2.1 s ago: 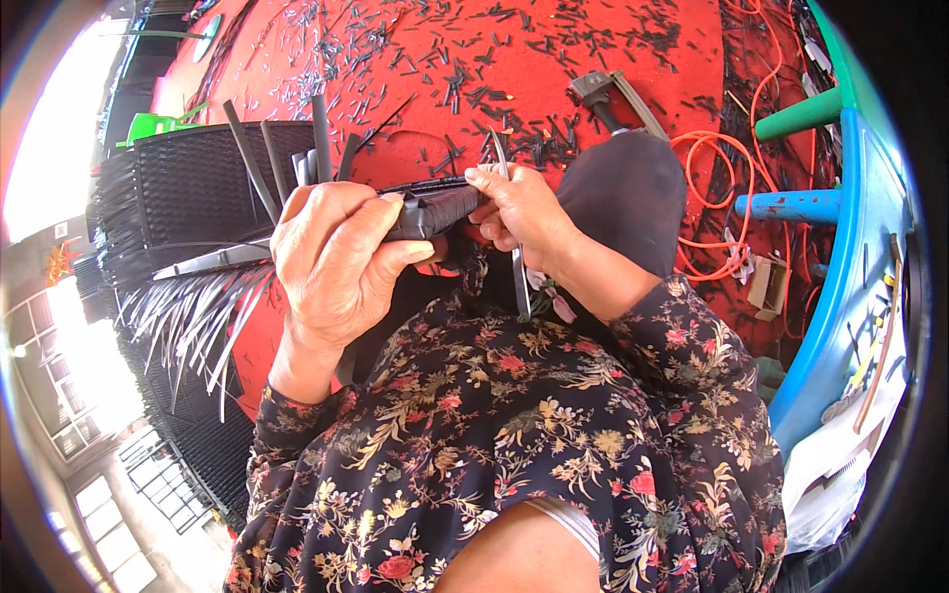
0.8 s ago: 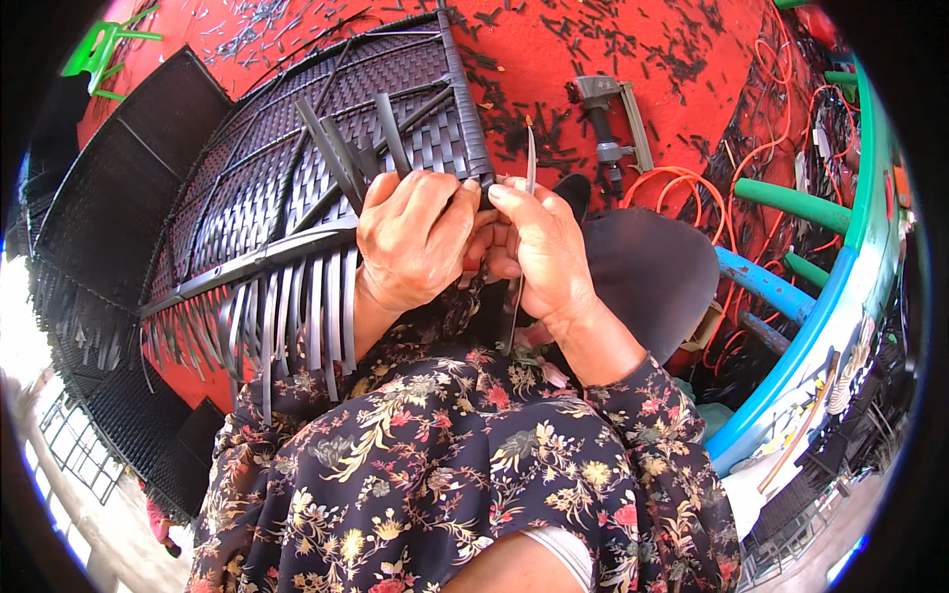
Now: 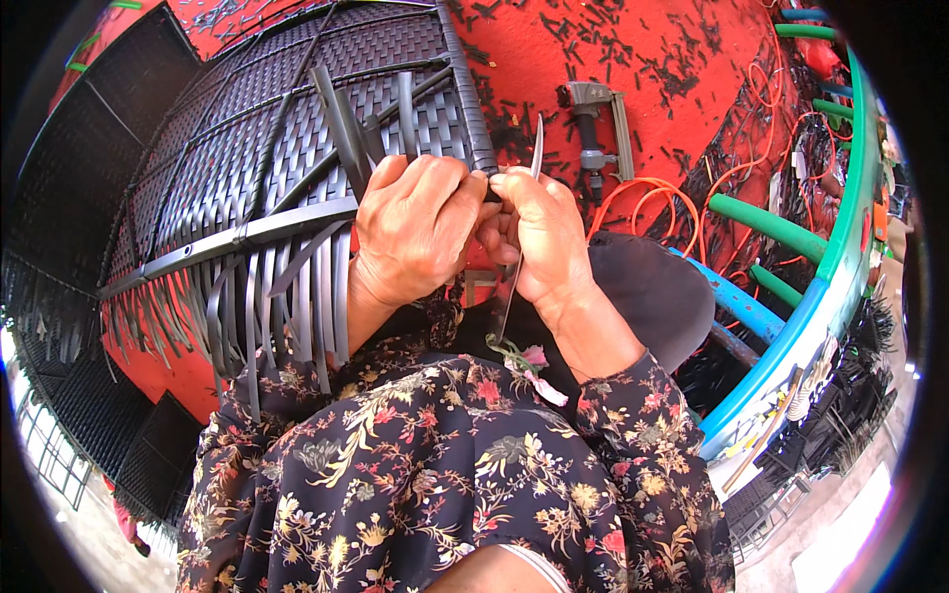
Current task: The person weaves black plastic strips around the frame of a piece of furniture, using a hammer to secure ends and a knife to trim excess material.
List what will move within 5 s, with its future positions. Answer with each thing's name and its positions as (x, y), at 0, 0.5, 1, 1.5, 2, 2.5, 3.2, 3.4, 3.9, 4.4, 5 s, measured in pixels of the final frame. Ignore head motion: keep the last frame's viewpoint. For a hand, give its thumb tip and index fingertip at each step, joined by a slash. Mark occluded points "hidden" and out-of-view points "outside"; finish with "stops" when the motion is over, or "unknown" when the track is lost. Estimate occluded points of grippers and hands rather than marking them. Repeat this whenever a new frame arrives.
black woven furniture frame: (274, 148) (274, 145) (275, 137) (283, 132) (281, 137) (283, 132) (284, 128) (282, 126) (286, 123) (295, 112) (291, 109)
metal knife: (520, 234) (522, 233) (519, 227) (503, 217) (497, 222) (495, 215) (496, 216) (505, 216) (564, 199) (526, 223) (532, 221)
left hand: (477, 210)/(479, 179) (476, 211)/(480, 179) (471, 191)/(475, 170) (463, 175)/(457, 166) (456, 173)/(450, 173) (450, 187)/(441, 173) (455, 184)/(438, 169) (460, 190)/(436, 171) (453, 201)/(441, 172) (440, 201)/(456, 169) (446, 198)/(455, 162)
right hand: (499, 174)/(491, 192) (503, 166)/(499, 188) (503, 161)/(488, 181) (486, 158)/(475, 173) (477, 168)/(464, 179) (474, 170)/(463, 176) (476, 163)/(468, 171) (485, 162)/(473, 165) (517, 188)/(536, 148) (507, 219)/(503, 191) (510, 191)/(495, 180)

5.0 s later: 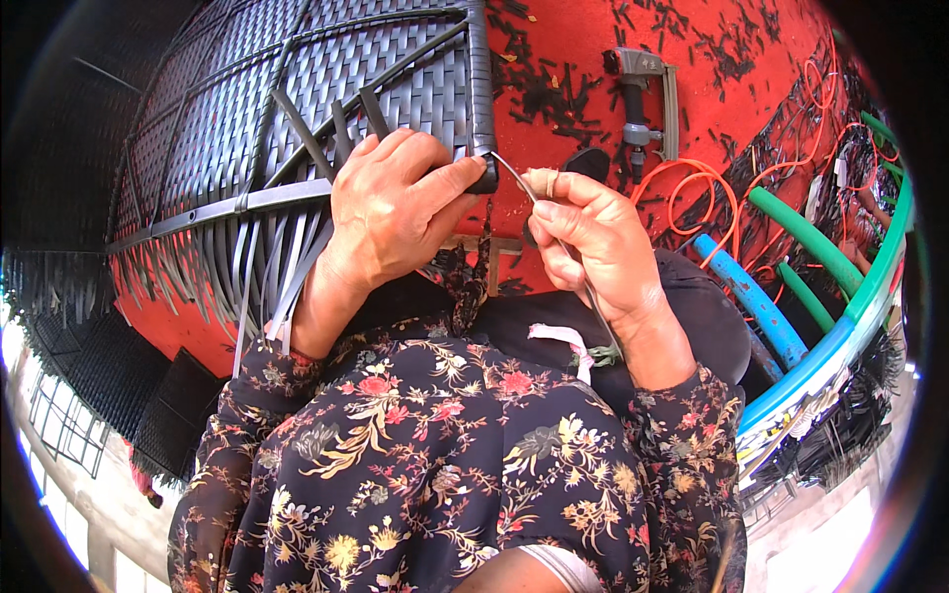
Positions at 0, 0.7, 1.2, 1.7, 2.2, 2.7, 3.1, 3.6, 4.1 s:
black woven furniture frame: (270, 101) (273, 97) (281, 88) (278, 87) (269, 89) (287, 82) (285, 86) (286, 91) (316, 65)
metal knife: (560, 240) (585, 224) (584, 205) (594, 193) (597, 201) (619, 187) (619, 207) (623, 195) (649, 209)
left hand: (462, 199)/(475, 161) (472, 132)/(466, 125) (496, 115)/(497, 107) (500, 111)/(497, 103) (512, 112)/(496, 107) (529, 104)/(514, 101) (535, 109)/(519, 103) (530, 107)/(510, 103) (554, 100)/(544, 91)
right hand: (539, 204)/(521, 184) (557, 173)/(537, 162) (555, 178)/(538, 146) (563, 168)/(542, 121) (563, 175)/(545, 142) (576, 154)/(559, 125) (583, 172)/(568, 137) (582, 167)/(559, 130) (622, 190)/(627, 151)

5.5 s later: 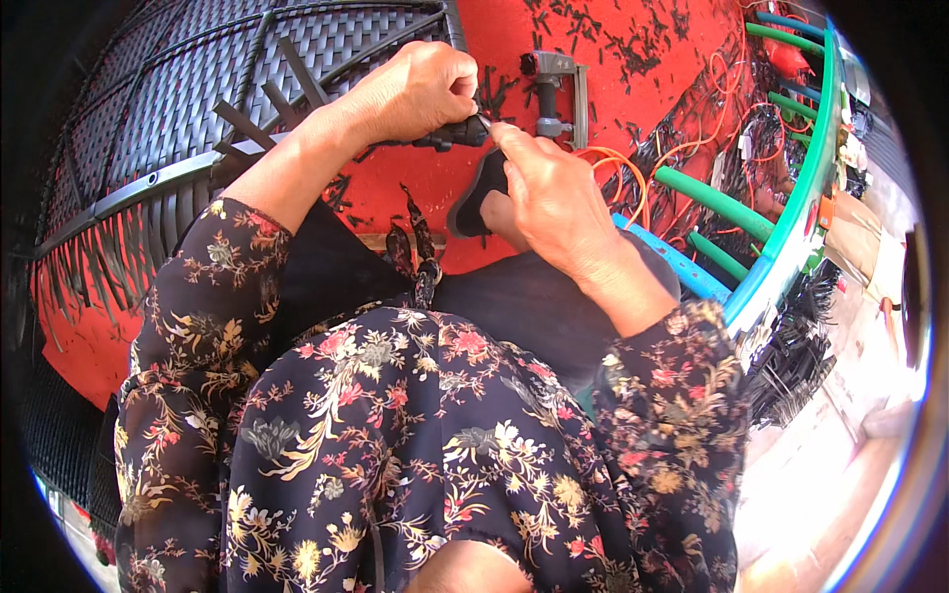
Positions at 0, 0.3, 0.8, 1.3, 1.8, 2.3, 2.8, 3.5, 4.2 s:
black woven furniture frame: (249, 77) (248, 76) (214, 107) (113, 162) (105, 188) (147, 178) (180, 168) (231, 180) (256, 112)
metal knife: (534, 175) (548, 152) (526, 167) (497, 227) (519, 254) (515, 279) (551, 245) (441, 257) (436, 169)
left hand: (466, 104)/(454, 95) (466, 124)/(443, 108) (399, 212)/(357, 179) (326, 318)/(245, 251) (366, 322)/(258, 238) (387, 320)/(296, 271) (383, 307)/(329, 270) (349, 329)/(325, 285) (288, 324)/(271, 318)
right hand: (519, 168)/(506, 138) (533, 149)/(530, 132) (509, 172)/(496, 138) (480, 225)/(436, 181) (535, 266)/(440, 218) (531, 282)/(440, 247) (521, 260)/(468, 229) (432, 265)/(393, 255) (406, 209)/(391, 168)

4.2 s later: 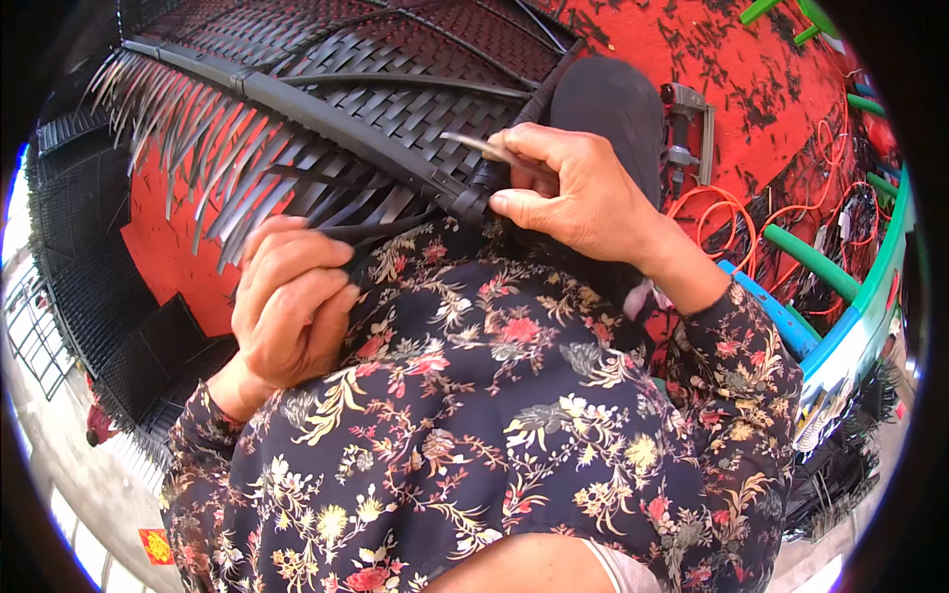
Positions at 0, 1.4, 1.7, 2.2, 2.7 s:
black woven furniture frame: (363, 82) (319, 105) (306, 96) (337, 53) (274, 109)
metal knife: (534, 172) (447, 191) (410, 201) (400, 180) (350, 213)
black plastic strip: (348, 233) (317, 285) (280, 296) (261, 248) (198, 294)
left hand: (351, 285)/(334, 273) (341, 183)/(355, 196) (302, 190)/(309, 205) (275, 128)/(315, 109) (284, 259)/(264, 215)
right hand: (497, 206)/(489, 163) (412, 217)/(421, 193) (364, 227)/(376, 200) (351, 214)/(362, 196) (280, 233)/(300, 217)

